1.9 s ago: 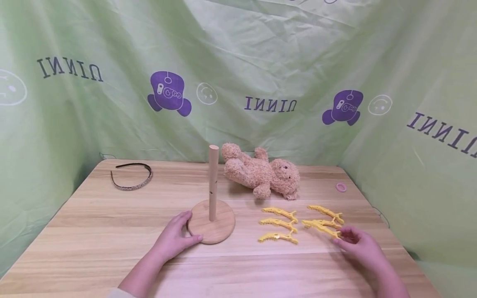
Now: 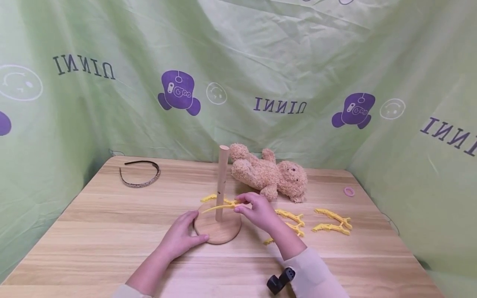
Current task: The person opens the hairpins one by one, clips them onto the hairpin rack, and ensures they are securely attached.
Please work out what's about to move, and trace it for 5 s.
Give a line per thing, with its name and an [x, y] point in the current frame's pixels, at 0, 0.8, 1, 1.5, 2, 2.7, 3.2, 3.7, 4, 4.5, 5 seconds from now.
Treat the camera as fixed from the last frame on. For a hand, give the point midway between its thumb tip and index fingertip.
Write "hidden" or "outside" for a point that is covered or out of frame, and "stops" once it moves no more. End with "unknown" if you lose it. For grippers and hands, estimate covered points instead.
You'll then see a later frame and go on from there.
yellow hair clip: [332, 228] [332, 228] [332, 228] [332, 228] [332, 228] [330, 228] [328, 228] [331, 218] [316, 209] [276, 195] [237, 195]
right hand: [235, 206] [242, 205] [256, 205] [304, 208] [335, 221] [342, 230] [342, 236] [344, 230] [329, 219] [291, 205] [250, 200]

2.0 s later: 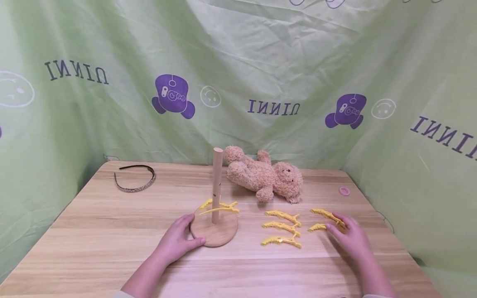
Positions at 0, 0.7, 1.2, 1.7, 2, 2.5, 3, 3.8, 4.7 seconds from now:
yellow hair clip: [322, 227] [326, 227] [323, 227] [326, 217] [311, 209] [272, 196] [233, 197] [218, 201] [220, 203]
right hand: [331, 220] [338, 229] [338, 235] [340, 229] [325, 218] [287, 205] [246, 201] [232, 204] [234, 202]

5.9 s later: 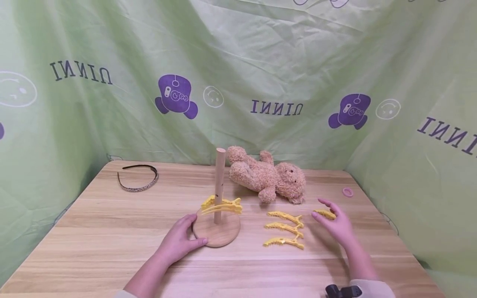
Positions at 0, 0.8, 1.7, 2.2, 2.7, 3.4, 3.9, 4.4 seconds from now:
yellow hair clip: [327, 214] [327, 214] [332, 215] [326, 208] [299, 197] [245, 192] [224, 194] [221, 197]
right hand: [318, 208] [347, 220] [347, 224] [340, 214] [316, 204] [261, 197] [239, 198] [235, 200]

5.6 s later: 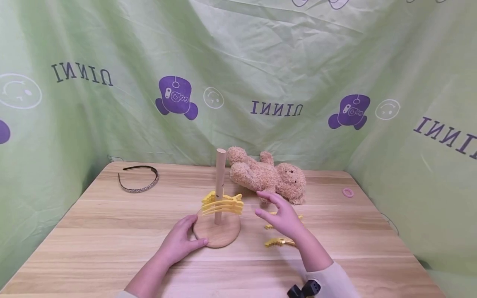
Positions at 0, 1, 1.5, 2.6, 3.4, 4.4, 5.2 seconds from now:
yellow hair clip: [282, 242] [282, 242] [285, 243] [284, 238] [260, 194] [221, 192] [222, 196]
right hand: [257, 203] [298, 230] [296, 242] [299, 245] [277, 201] [236, 196] [237, 196]

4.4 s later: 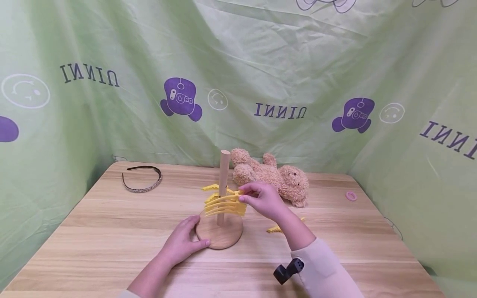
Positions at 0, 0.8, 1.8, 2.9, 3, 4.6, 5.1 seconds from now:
yellow hair clip: [276, 229] [276, 229] [276, 229] [287, 231] [287, 230] [275, 195] [242, 187]
right hand: [239, 197] [240, 197] [276, 202] [301, 230] [300, 233] [291, 204] [257, 189]

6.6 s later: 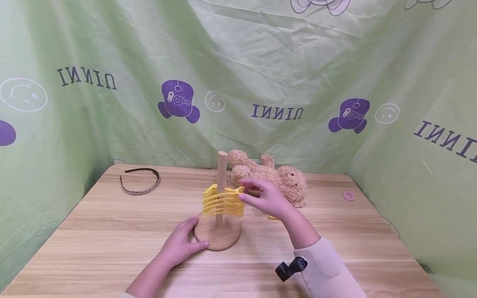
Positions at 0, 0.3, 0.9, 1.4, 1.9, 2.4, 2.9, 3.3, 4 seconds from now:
yellow hair clip: [273, 219] [273, 219] [273, 219] [273, 219] [273, 219] [288, 220] [293, 214] [291, 200] [244, 182]
right hand: [240, 191] [250, 189] [278, 201] [292, 214] [298, 220] [300, 223] [305, 218] [305, 204] [260, 189]

